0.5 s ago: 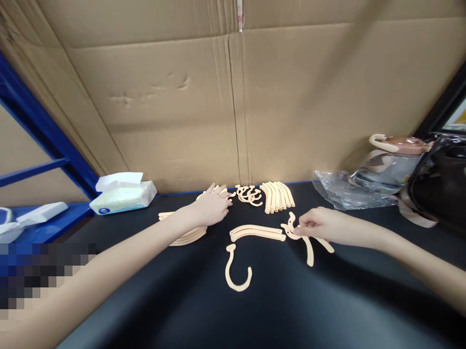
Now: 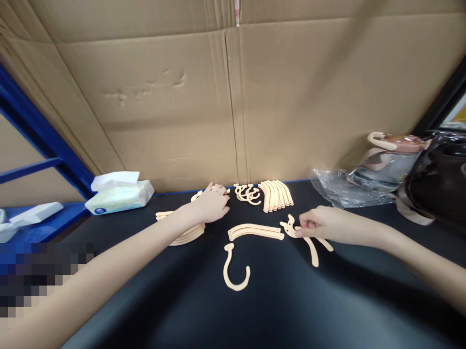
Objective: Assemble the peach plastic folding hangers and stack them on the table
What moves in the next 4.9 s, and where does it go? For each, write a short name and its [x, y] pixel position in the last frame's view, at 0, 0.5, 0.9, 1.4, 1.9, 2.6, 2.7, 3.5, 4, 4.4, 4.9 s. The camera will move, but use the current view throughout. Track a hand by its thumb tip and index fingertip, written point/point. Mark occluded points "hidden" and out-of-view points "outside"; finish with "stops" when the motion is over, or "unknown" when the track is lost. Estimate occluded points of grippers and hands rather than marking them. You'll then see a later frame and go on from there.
peach plastic hanger hook: [226, 276] [226, 276] [226, 276] [226, 276] [226, 276] [226, 276] [226, 276] [261, 274] [273, 264] [274, 261] [273, 260]
peach hanger piece with bunny-shaped joint: [306, 237] [305, 237] [302, 233] [299, 231] stops
left hand: [228, 207]/[229, 202] [247, 246]/[255, 238] [246, 254]/[249, 237] [242, 247]/[246, 237] [241, 244]/[245, 236] [241, 244]/[245, 236] [241, 243]/[245, 236] [247, 266]/[252, 266] [248, 272]/[252, 276] [254, 284]/[259, 270] [254, 283]/[252, 277]
right hand: [293, 232]/[319, 236] [293, 237]/[310, 235] [294, 234]/[302, 236] [297, 234]/[294, 231] [297, 233]/[292, 230] [291, 218]/[289, 216] [288, 216]/[285, 214] [275, 266]/[268, 266] [274, 271]/[267, 263] [274, 254]/[266, 250] [275, 251]/[267, 251]

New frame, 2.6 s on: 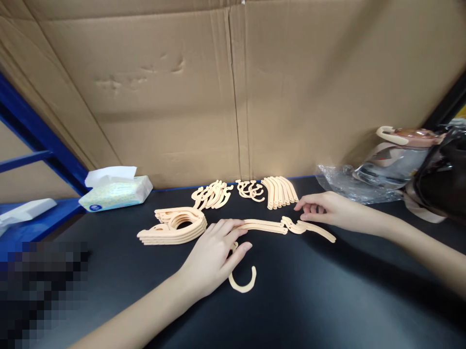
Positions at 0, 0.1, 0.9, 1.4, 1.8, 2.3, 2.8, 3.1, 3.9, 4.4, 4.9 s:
peach plastic hanger hook: [232, 280] [232, 280] [271, 277] [283, 265] [285, 262] [284, 262] [284, 258] [283, 259] [287, 248] [293, 219] [290, 227]
curved peach hanger arm: [261, 228] [261, 228] [261, 228] [261, 228] [261, 228] [261, 228] [261, 228] [261, 228] [261, 228] [257, 228] [263, 289]
left hand: [248, 244]/[251, 234] [247, 243]/[251, 235] [255, 267]/[260, 267] [256, 274]/[261, 278] [263, 287]/[268, 272] [263, 286]/[261, 279] [261, 281]/[264, 274] [261, 285]/[277, 278] [263, 282]/[274, 278] [235, 236]/[241, 229] [240, 248]/[252, 256]
right hand: [300, 216]/[297, 214] [298, 213]/[293, 212] [286, 267]/[277, 267] [284, 273]/[275, 263] [284, 255]/[274, 250] [285, 251]/[275, 251] [284, 246]/[275, 247] [283, 247]/[277, 248] [277, 260]/[270, 264] [285, 229]/[278, 241] [282, 233]/[274, 234]

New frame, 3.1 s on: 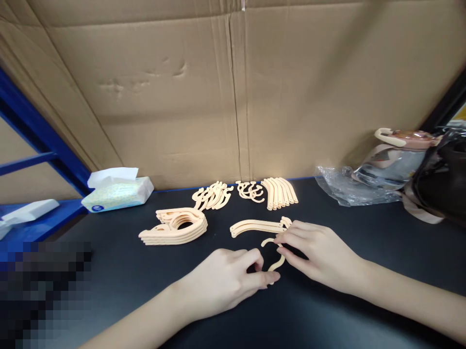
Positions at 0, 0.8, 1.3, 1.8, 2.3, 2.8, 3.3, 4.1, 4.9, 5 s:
peach plastic hanger hook: [282, 258] [285, 247] [292, 219] [289, 226] [284, 234] stops
curved peach hanger arm: [258, 228] [258, 228] [256, 228] [262, 287] [248, 303] [252, 267] [254, 262] [253, 277] [242, 269] [242, 268]
left hand: [260, 284]/[276, 277] [262, 281]/[273, 277] [235, 236]/[240, 229] [240, 248]/[251, 256] [260, 281]/[259, 272] [252, 273]/[260, 267] [253, 266]/[251, 271] [252, 281]/[252, 284] [263, 278]/[257, 279] [263, 279]/[257, 278]
right hand: [282, 247]/[276, 248] [276, 259]/[269, 263] [283, 229]/[277, 241] [281, 233]/[273, 233] [277, 241]/[271, 233] [276, 241]/[269, 233] [276, 240]/[269, 224] [279, 245]/[271, 231] [279, 243]/[276, 232] [279, 243]/[277, 232]

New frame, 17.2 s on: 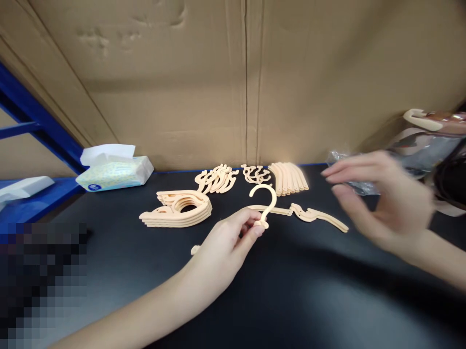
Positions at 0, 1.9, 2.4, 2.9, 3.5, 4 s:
peach plastic hanger hook: [272, 202] [252, 204] [245, 200] [245, 202] [248, 201] [249, 201]
curved peach hanger arm: [227, 242] [230, 272] [229, 271] [227, 273] [228, 267] [228, 268]
curved peach hanger arm: [267, 208] [267, 208] [267, 208] [267, 208] [302, 259] [303, 274]
left hand: [265, 226]/[265, 230] [263, 220]/[261, 226] [258, 214]/[257, 217] [257, 214]/[259, 214] stops

